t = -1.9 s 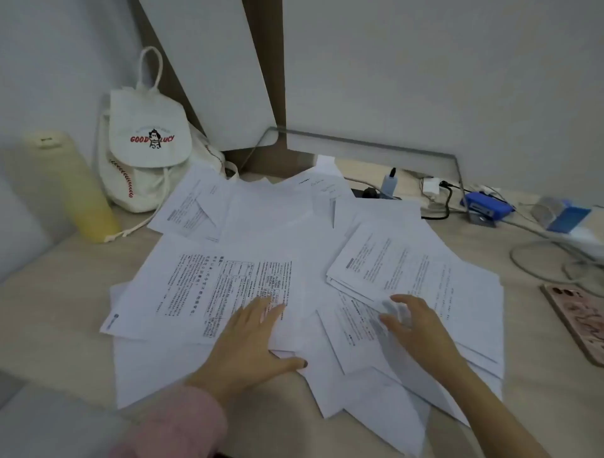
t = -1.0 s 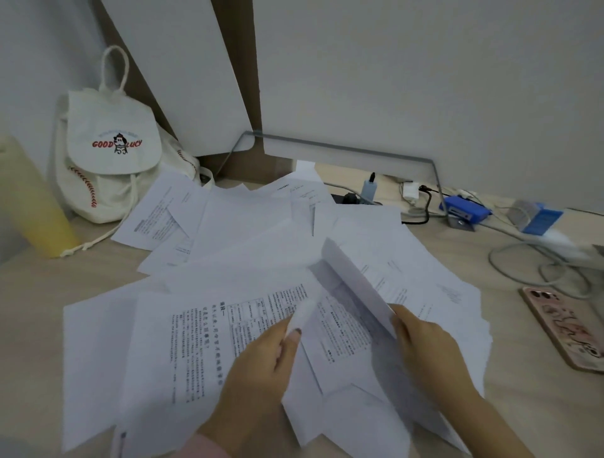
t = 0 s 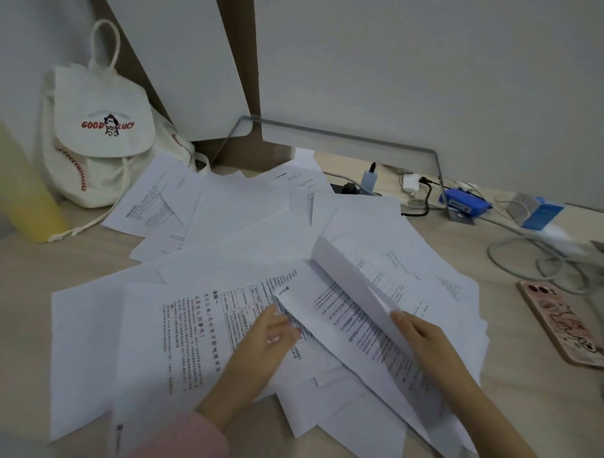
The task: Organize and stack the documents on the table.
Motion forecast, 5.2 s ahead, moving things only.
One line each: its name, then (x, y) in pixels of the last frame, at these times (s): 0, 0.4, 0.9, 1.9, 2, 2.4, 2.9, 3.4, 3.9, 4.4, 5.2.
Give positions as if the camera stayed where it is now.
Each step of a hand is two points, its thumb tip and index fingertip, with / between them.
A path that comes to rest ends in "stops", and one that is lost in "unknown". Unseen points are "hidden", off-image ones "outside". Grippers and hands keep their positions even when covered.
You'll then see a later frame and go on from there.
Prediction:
stack of printed papers: (387, 316) (366, 325) (306, 351) (384, 283) (376, 284) (346, 306) (345, 336) (362, 370) (362, 370) (362, 370) (353, 387)
dense text sheet with corner logo: (354, 330) hidden hidden (252, 343) (232, 322) (267, 339) (185, 297) (176, 287) (182, 242) (337, 315) (362, 348)
left hand: (297, 327)/(290, 300) (303, 321)/(301, 307) (227, 327)/(222, 310) (176, 341)/(185, 335) (174, 344)/(181, 331) (193, 348)/(202, 332) (71, 332)/(93, 310) (126, 346)/(118, 307) (163, 359)/(150, 321) (270, 352)/(265, 329) (308, 360)/(280, 327)
right hand: (388, 310)/(379, 331) (408, 313)/(406, 349) (370, 344)/(341, 310) (407, 322)/(402, 318) (404, 321)/(399, 329) (366, 351)/(364, 298) (345, 382)/(327, 367) (252, 301)/(251, 306) (248, 261)/(237, 242) (395, 284)/(385, 289) (377, 286)/(381, 292)

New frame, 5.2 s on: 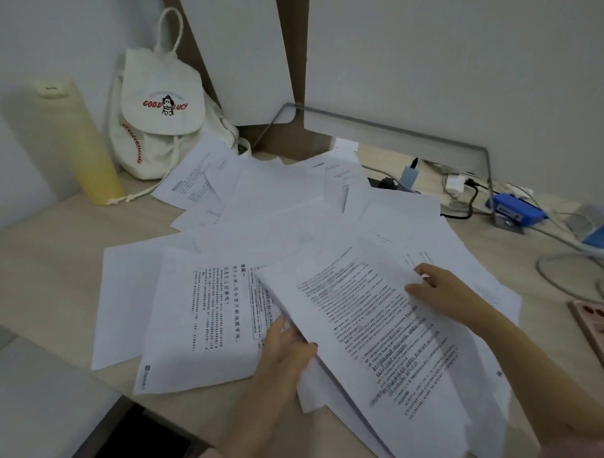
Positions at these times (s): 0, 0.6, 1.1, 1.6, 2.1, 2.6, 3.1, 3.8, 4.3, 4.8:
stack of printed papers: (368, 364) (384, 307) (399, 332) (369, 332) (324, 337) (347, 313) (362, 300) (314, 291) (302, 287) (290, 293)
sheet with table and large heading: (212, 316) (245, 317) (260, 318) (229, 246) (326, 325) (341, 301) (346, 293) (297, 292) (286, 287) (281, 286)
dense text sheet with corner logo: (382, 340) (389, 300) (400, 329) (370, 325) hidden hidden hidden hidden hidden hidden
printed text sheet: (427, 285) (427, 285) (427, 285) (427, 285) (427, 285) (427, 285) (427, 285) (421, 293) (444, 260) (469, 238)
left hand: (326, 340)/(301, 305) (256, 271)/(254, 242) (251, 281)/(239, 272) (156, 226)/(158, 228) (261, 295)/(260, 299) (281, 288)/(267, 275) (293, 283)/(304, 281) (255, 277)/(264, 275) (246, 278)/(251, 275) (238, 286)/(245, 277)
right hand: (405, 282)/(409, 289) (440, 305)/(431, 298) (460, 327)/(446, 323) (429, 309)/(420, 300) (394, 298)/(371, 299) (403, 298)/(393, 275) (412, 284)/(397, 261) (449, 300)/(494, 286) (534, 276)/(525, 274) (499, 307)/(490, 295)

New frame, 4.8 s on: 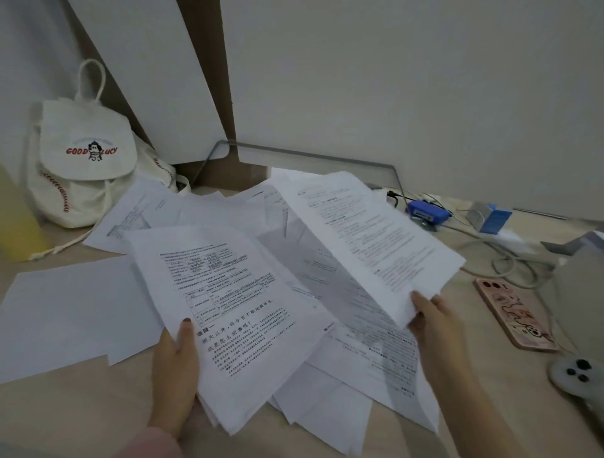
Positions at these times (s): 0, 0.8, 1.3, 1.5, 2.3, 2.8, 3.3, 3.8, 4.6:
stack of printed papers: (231, 312) (235, 326) (259, 335) (256, 334) (256, 336) (246, 326) (245, 320) (218, 330) (235, 323)
printed text sheet: (368, 241) (225, 324) (257, 334) (258, 333) (263, 337) (251, 312) (248, 306) (212, 321) hidden
printed text sheet: (377, 349) (377, 349) (377, 349) (377, 349) (375, 328) (357, 312) (357, 243) (276, 247) (232, 317)
sheet with boxed text: hidden (317, 270) (317, 270) (317, 270) (317, 270) (317, 270) (317, 270) (326, 283) (339, 303)
left hand: (187, 318)/(194, 309) (215, 323)/(203, 298) (218, 323)/(206, 309) (220, 325)/(206, 309) (211, 324)/(206, 307) (201, 311)/(201, 295) (201, 312)/(203, 299) (200, 308)/(172, 276) (174, 311)/(172, 302)
right hand: (412, 293)/(406, 285) (327, 327)/(338, 328) (366, 325)/(368, 305) (429, 333)/(445, 319) (367, 305)/(388, 277) (334, 304)/(310, 276) (379, 202)/(381, 203) (346, 199)/(339, 204) (299, 277)/(285, 255)

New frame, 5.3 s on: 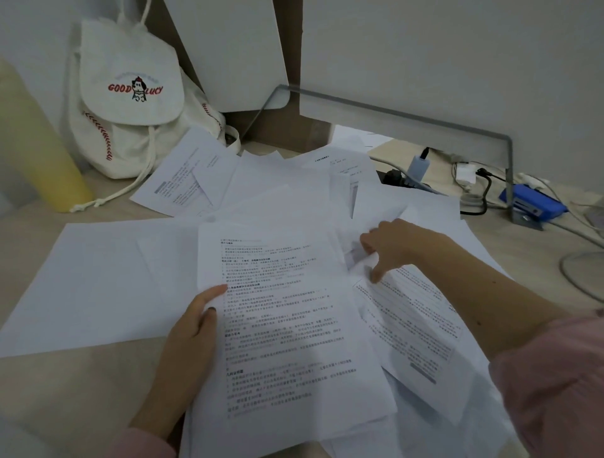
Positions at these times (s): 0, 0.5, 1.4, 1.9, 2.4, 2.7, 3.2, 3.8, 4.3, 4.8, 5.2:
stack of printed papers: (283, 330) (289, 327) (292, 343) (302, 343) (330, 212) (339, 275) (354, 282) (388, 265) (389, 276) (397, 315) (392, 328)
sheet with boxed text: (415, 316) (460, 255) (291, 340) (302, 340) (332, 214) (341, 279) (356, 288) (392, 269) (392, 279) (399, 318) (393, 336)
left hand: (212, 305)/(233, 284) (225, 316)/(231, 288) (251, 331)/(233, 305) (250, 330)/(237, 306) (265, 258)/(250, 209) (291, 281)/(278, 249) (297, 355)/(293, 276) (408, 129)/(387, 81) (252, 206)/(262, 203) (282, 296)/(273, 268) (290, 343)/(277, 302)
right hand: (367, 276)/(365, 248) (472, 181)/(466, 182) (356, 281)/(345, 283) (360, 318)/(373, 328) (409, 272)/(404, 230) (397, 289)/(385, 259) (399, 308)/(400, 262) (466, 253)/(445, 231) (538, 320)/(496, 275) (575, 394)/(515, 306) (511, 380)/(486, 330)

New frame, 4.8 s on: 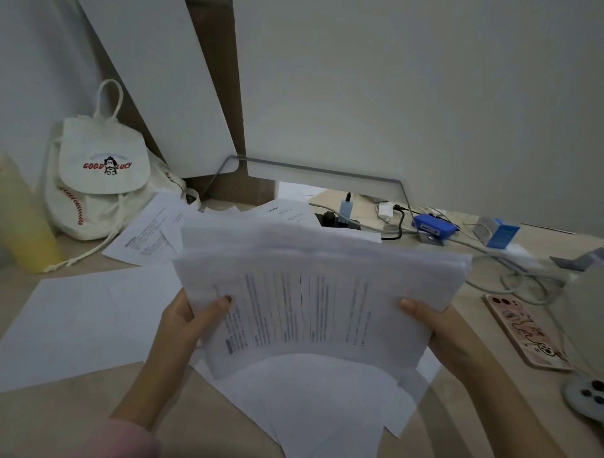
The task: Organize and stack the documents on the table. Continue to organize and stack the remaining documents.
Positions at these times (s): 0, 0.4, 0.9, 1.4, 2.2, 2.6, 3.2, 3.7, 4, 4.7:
stack of printed papers: (316, 302) (319, 317) (374, 312) (403, 362) (442, 415) (437, 361) stops
sheet with boxed text: (316, 302) (319, 321) (372, 311) (398, 360) (439, 414) (444, 366) stops
text sheet with blank back: (206, 293) (206, 293) (206, 293) (206, 293) (206, 293) (206, 293) (202, 284) (266, 284) (303, 261) (319, 225)
boxed text sheet with blank back: (71, 326) (71, 326) (71, 326) (71, 326) (71, 326) (71, 326) (16, 316) (70, 317) (149, 243) (282, 290)
left hand: (236, 300)/(229, 282) (245, 335)/(236, 313) (270, 306)/(278, 301) (351, 338)/(347, 315) (412, 402)/(388, 405) (273, 325)/(261, 297) (178, 350)/(169, 305) (161, 343)/(165, 314) (152, 265)/(167, 258) (238, 268)/(255, 261)
right hand: (404, 318)/(387, 284) (388, 329)/(380, 307) (429, 346)/(419, 335) (502, 416)/(471, 386) (511, 425)/(505, 413) (327, 311)/(318, 300) (212, 311)/(206, 314) (288, 292)/(284, 297) (359, 255)/(351, 249) (331, 272)/(301, 251)

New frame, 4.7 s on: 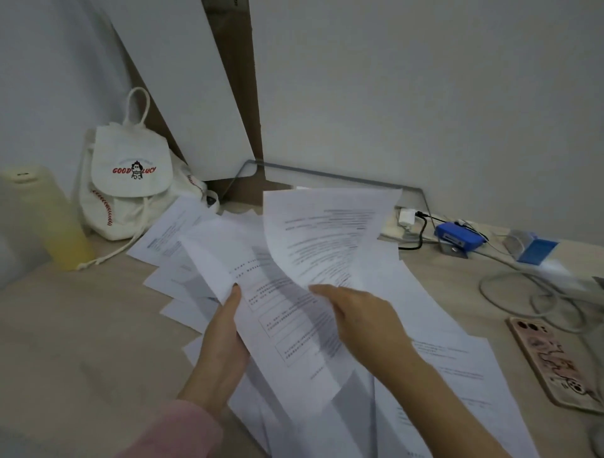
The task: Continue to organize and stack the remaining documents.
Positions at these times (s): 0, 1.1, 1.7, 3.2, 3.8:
text sheet with blank back: (326, 241) (189, 302) (192, 372) (176, 359) (179, 372)
boxed text sheet with blank back: (274, 316) (161, 377) hidden hidden hidden
text sheet with blank back: (324, 386) (324, 386) (324, 386) (324, 386) (298, 335)
left hand: (241, 282)/(260, 275) (168, 317)/(175, 299) (139, 335)/(137, 296) (128, 333)/(140, 329) (126, 355)/(126, 349)
right hand: (333, 292)/(304, 268) (273, 359)/(263, 341) (247, 322)/(241, 320) (227, 332)/(217, 308) (251, 336)/(260, 309)

